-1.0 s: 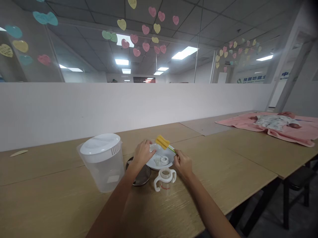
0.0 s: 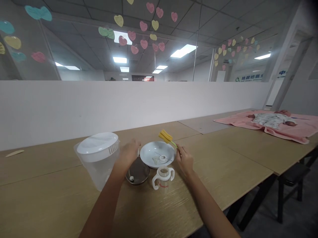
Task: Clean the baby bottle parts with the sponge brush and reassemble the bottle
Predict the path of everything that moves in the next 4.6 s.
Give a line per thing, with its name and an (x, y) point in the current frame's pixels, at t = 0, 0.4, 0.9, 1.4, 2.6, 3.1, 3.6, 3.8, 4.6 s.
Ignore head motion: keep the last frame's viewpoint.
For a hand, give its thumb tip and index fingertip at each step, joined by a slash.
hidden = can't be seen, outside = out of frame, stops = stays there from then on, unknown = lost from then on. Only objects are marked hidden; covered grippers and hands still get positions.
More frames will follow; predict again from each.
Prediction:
yellow sponge brush with green handle: (172, 143) (173, 142) (174, 141) (174, 144) (172, 147) (168, 153) (165, 152) (169, 146) (170, 147)
white screw collar ring: (163, 158) (163, 158) (163, 158) (163, 158) (163, 158) (163, 158) (161, 159) (158, 153) (142, 143)
clear bottle cap: (138, 147) (137, 149) (136, 153) (135, 157) stops
clear silicone nipple: (156, 160) (156, 160) (156, 160) (153, 156) (137, 170) stops
left hand: (134, 154)/(141, 147) (137, 161)/(139, 154) (150, 151)/(151, 150) (152, 155)/(155, 154) (139, 162)/(140, 163) (160, 159)/(160, 164) (163, 163)/(159, 164) (159, 154)/(157, 157) (144, 142)/(143, 146)
right hand: (178, 150)/(176, 146) (178, 150)/(176, 146) (177, 150)/(175, 145) (178, 150)/(175, 148) (175, 151)/(175, 154) (171, 153)/(172, 159) (168, 152)/(172, 157) (172, 150)/(174, 154) (173, 151)/(175, 153)

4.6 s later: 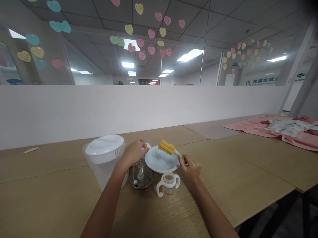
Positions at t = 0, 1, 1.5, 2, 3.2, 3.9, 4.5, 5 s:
yellow sponge brush with green handle: (176, 152) (175, 152) (177, 151) (181, 146) (177, 153) (174, 157) (180, 157) (178, 153)
baby bottle with white handles: (168, 184) (168, 184) (168, 184) hidden (149, 148) (149, 151) (160, 152) (148, 149)
white screw collar ring: (147, 147) (140, 176) stops
left hand: (149, 145)/(148, 149) (141, 175)/(142, 172) (148, 163)/(146, 167) unknown
right hand: (179, 157)/(181, 159) (178, 157)/(180, 159) (181, 156)/(181, 158) (187, 155)/(185, 152) (184, 155)/(184, 161) (187, 156)/(186, 161) (187, 163)/(187, 165) (185, 164)/(186, 166)

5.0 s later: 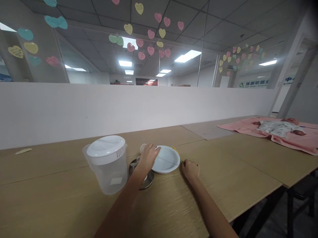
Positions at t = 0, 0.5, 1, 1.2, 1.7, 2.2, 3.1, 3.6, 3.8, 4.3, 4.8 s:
baby bottle with white handles: (148, 150) (176, 180) (161, 181) (159, 183) (161, 181) stops
bottle straw with disc and white weight: (143, 180) (143, 180) (143, 180) (143, 180) (135, 178) (138, 181) (159, 147) (161, 149) stops
thin wire straw brush: (168, 161) (164, 160) (160, 159) (159, 159) (167, 150) (170, 149) (178, 148) (178, 150) (179, 151) (179, 151) (172, 149)
left hand: (156, 156)/(161, 150) (185, 181)/(182, 156) (167, 189)/(172, 175) (166, 191)/(169, 172) (145, 167)/(141, 167) (140, 165)/(141, 167) (161, 150)/(163, 149) (160, 149)/(165, 150) (163, 152)/(165, 152) (163, 151)/(165, 155) (162, 152)/(164, 156)
right hand: (184, 164)/(184, 166) (186, 159)/(185, 160) (172, 159)/(170, 159) (167, 166)/(165, 167) (173, 149)/(168, 149) (170, 146)/(168, 147) (178, 149)/(172, 154) (178, 151)/(174, 154) (178, 151)/(173, 154) (175, 149)/(168, 155) (172, 148)/(164, 151)

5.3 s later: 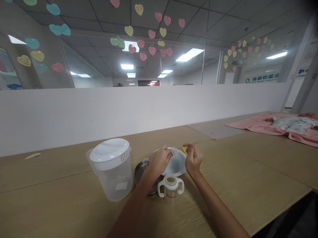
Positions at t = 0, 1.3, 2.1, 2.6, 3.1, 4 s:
bottle straw with disc and white weight: (170, 152) (170, 150) (173, 148) (161, 145) (165, 157) (170, 154)
thin wire straw brush: (179, 149) (178, 152) (174, 154) stops
left hand: (173, 153)/(173, 157) (168, 152)/(169, 155) (172, 149)/(172, 152) (162, 147)/(162, 152) (166, 162)/(167, 164) (175, 153)/(173, 158)
right hand: (188, 147)/(180, 148) (186, 143)/(187, 154) (199, 139)/(199, 151) (200, 144)/(201, 152) (198, 146)/(197, 155) (186, 150)/(186, 157)

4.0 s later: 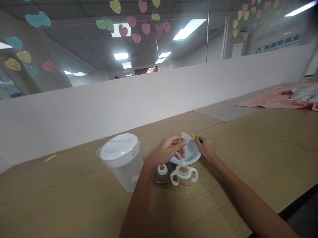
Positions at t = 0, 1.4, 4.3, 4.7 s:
white screw collar ring: (162, 169) hidden (166, 171) (166, 146)
bottle straw with disc and white weight: (183, 143) (186, 172) stops
left hand: (189, 142)/(186, 148) (171, 164)/(171, 159) (163, 166)/(167, 165) (164, 152)/(160, 146)

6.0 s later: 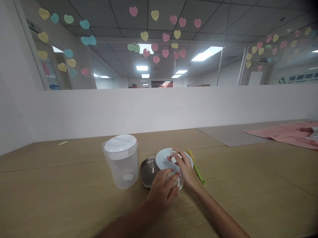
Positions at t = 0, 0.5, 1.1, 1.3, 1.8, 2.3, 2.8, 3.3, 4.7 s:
baby bottle with white handles: (174, 181) (172, 183) (172, 186) (173, 186) (172, 186) (170, 183) (171, 184) (170, 183) (169, 187)
white screw collar ring: (174, 158) (178, 170) (175, 171) (176, 172) (174, 173) (171, 175) (173, 175) (171, 173) (173, 178)
clear silicone nipple: (175, 157) (176, 164) (176, 165) (176, 166) (174, 167) (172, 170) (174, 171) (171, 170) (174, 173)
left hand: (176, 187)/(179, 176) (173, 185)/(177, 177) (169, 184)/(172, 177) (170, 183)/(174, 176) (171, 180)/(166, 171) (176, 187)/(168, 168) (178, 188)/(167, 169) (177, 186)/(169, 168) (176, 190)/(163, 166)
right hand: (174, 154)/(173, 150) (175, 171)/(179, 161) (178, 172)/(179, 163) (179, 171)/(179, 162) (176, 175)/(176, 165) (177, 176)/(172, 169) (179, 175)/(175, 170) (179, 178)/(175, 177) (170, 177)/(168, 166)

